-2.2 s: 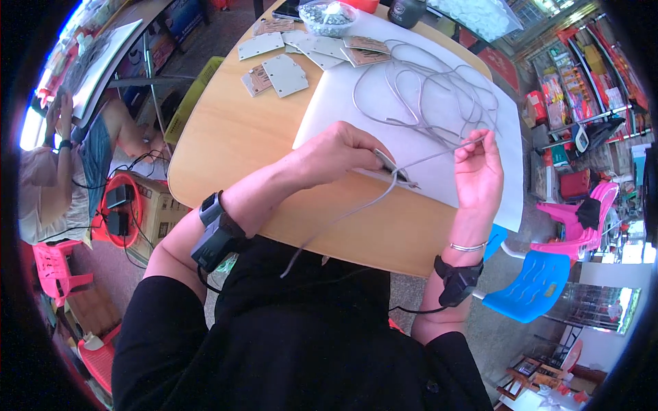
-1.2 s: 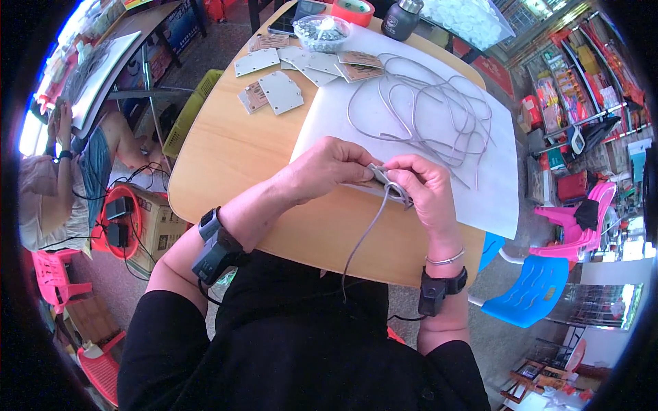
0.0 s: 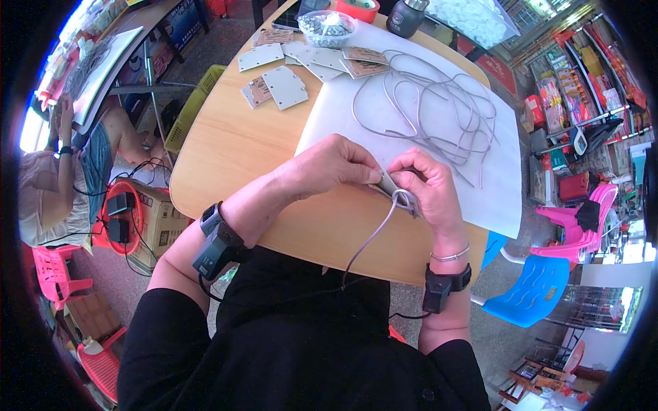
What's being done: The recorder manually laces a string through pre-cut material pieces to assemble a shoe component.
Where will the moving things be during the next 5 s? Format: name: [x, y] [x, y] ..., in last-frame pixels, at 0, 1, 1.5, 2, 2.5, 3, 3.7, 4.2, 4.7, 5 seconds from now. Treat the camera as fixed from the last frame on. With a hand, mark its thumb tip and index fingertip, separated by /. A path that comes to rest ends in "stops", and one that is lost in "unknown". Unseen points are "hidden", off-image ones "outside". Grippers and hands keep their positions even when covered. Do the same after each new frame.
left hand: [377, 177]/[379, 178] [372, 179]/[376, 177] [371, 181]/[376, 178] [375, 178]/[375, 179] [375, 180]/[374, 179] [373, 179]/[374, 179] [373, 176]/[373, 178] [373, 176]/[375, 177] [375, 172]/[376, 172] [377, 163]/[376, 170]
right hand: [397, 176]/[392, 173] [392, 175]/[390, 176] [393, 176]/[389, 176] [391, 176]/[384, 173] [388, 175]/[381, 174] [388, 173]/[385, 168] [390, 173]/[385, 173] [392, 174]/[385, 169] [420, 160]/[412, 156] [477, 148]/[493, 114]

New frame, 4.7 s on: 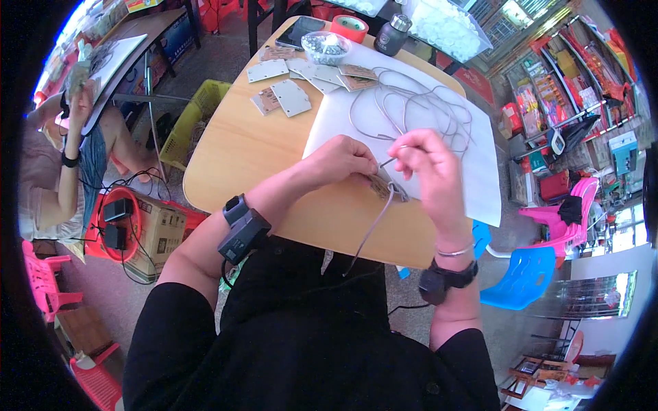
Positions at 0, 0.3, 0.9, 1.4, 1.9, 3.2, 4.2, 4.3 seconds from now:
grey and brown punched shoe piece: [386, 185] [389, 179] [389, 171] [390, 163] [389, 161] [385, 158] [390, 169] [374, 176]
grey lace string: [391, 195] [395, 190] [430, 184] [381, 188] [378, 186] [384, 151] [372, 142] [362, 135]
left hand: [372, 169]/[373, 170] [373, 162]/[372, 168] [370, 149]/[371, 156] [375, 149]/[375, 155] [375, 150]/[373, 155] [379, 157]/[375, 159] [375, 149]/[381, 154] [368, 136]/[373, 147]
right hand: [413, 150]/[406, 147] [457, 140]/[467, 112] [487, 220]/[493, 204] [383, 172]/[385, 180] [380, 170]/[381, 178] [389, 157]/[394, 157] [400, 186]/[410, 189] [383, 196]/[394, 200]

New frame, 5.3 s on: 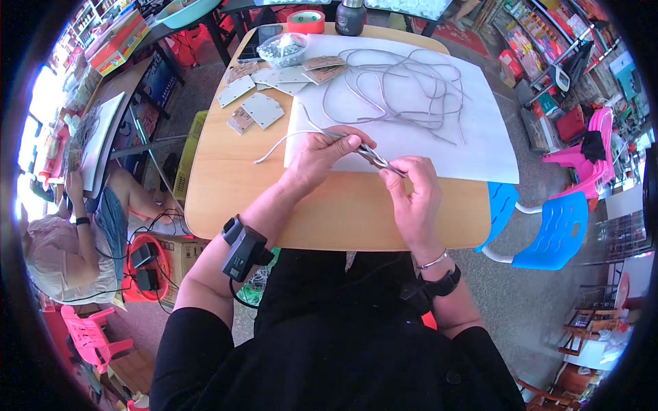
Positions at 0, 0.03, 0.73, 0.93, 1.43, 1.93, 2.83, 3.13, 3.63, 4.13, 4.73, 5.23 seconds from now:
grey and brown punched shoe piece: [372, 157] [372, 157] [377, 161] [361, 162] [333, 153] [336, 175] [333, 181] [334, 181] [332, 167] [328, 172] [329, 173] [332, 164]
grey lace string: [329, 133] [328, 132] [333, 129] [330, 124] [308, 115] [316, 123] [314, 129] [317, 129] [310, 131] [306, 130] [311, 131] [295, 128]
left hand: [357, 136]/[369, 142] [358, 136]/[370, 142] [351, 137]/[358, 137] [345, 130]/[351, 132] [328, 109]/[338, 117] [350, 119]/[359, 126] [348, 126]/[358, 135] [344, 127]/[351, 137] [333, 120]/[337, 123] [330, 124]/[334, 127] [336, 124]/[343, 127] [322, 115]/[327, 118]
right hand: [386, 172]/[396, 167] [385, 172]/[395, 168] [392, 163]/[389, 165] [375, 173]/[375, 173] [336, 180]/[353, 186] [351, 167]/[346, 172] [343, 180]/[339, 187] [343, 178]/[340, 187] [345, 176]/[351, 173] [345, 161]/[348, 163] [340, 153]/[343, 163] [337, 142]/[337, 146]

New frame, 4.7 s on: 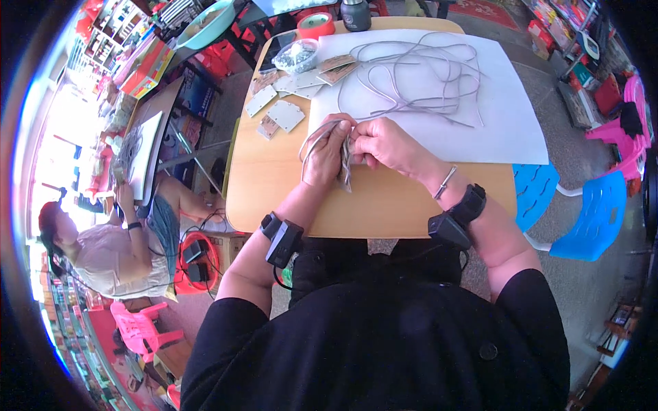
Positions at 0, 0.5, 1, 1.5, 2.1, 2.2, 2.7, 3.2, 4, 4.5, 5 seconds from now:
grey and brown punched shoe piece: [344, 166] [345, 158] [335, 149] [348, 139] [340, 133] [340, 131] [339, 126] [343, 128] [337, 132] [337, 216] [333, 219]
grey lace string: [323, 130] [308, 130] [291, 120] [312, 112] [301, 112] [299, 113] [290, 117] [291, 117] [292, 114] [362, 176] [367, 166]
left hand: [345, 121]/[353, 123] [330, 115]/[338, 116] [309, 112]/[322, 115] [327, 117]/[336, 115] [317, 111]/[328, 111] [317, 112]/[327, 111] [311, 112]/[320, 110] [316, 109]/[328, 107] [319, 107]/[330, 103] [367, 199]/[365, 192] [347, 190]/[354, 187]
right hand: [352, 147]/[356, 156] [346, 138]/[349, 141] [345, 160]/[360, 157] [363, 145]/[370, 141] [352, 149]/[366, 146] [355, 147]/[368, 146] [353, 140]/[362, 131] [359, 133]/[366, 128] [359, 142]/[366, 139] [357, 183]/[358, 171] [393, 149]/[392, 146]

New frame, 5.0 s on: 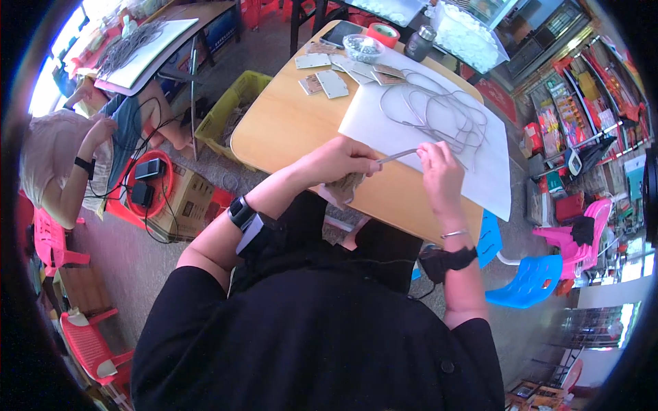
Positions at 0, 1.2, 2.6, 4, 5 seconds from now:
grey and brown punched shoe piece: [344, 187] hidden [386, 183] [375, 187] [373, 182]
grey lace string: [396, 156] [392, 161] [396, 160] [407, 164] [406, 152]
left hand: [373, 166]/[374, 169] [384, 160]/[389, 149] [392, 159]/[398, 164] [408, 165]/[406, 165] [397, 142]/[399, 160]
right hand: [420, 153]/[420, 151] [399, 167]/[403, 167] [409, 168]/[413, 160] [415, 170]/[410, 173] [428, 147]/[431, 160]

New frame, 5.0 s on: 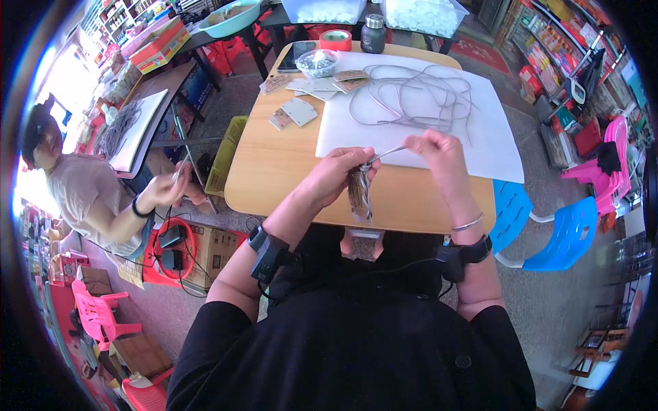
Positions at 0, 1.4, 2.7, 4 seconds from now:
grey and brown punched shoe piece: [359, 195] [377, 176] [211, 125] hidden
grey lace string: [382, 154] [356, 146] [179, 143] hidden
left hand: [369, 148]/[378, 164] [361, 149]/[369, 146] [201, 130]/[204, 131] [260, 109]/[302, 108]
right hand: [401, 142]/[411, 153] [387, 178]/[394, 173] [386, 175]/[387, 171] [399, 175]/[401, 169]

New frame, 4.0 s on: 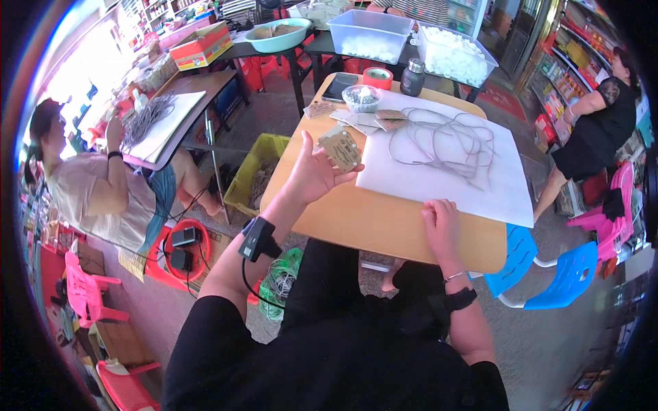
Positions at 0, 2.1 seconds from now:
grey and brown punched shoe piece: [340, 149] [335, 176]
left hand: [311, 132]/[350, 139] [338, 156]/[345, 167]
right hand: [427, 213]/[430, 208] [422, 198]/[422, 195]

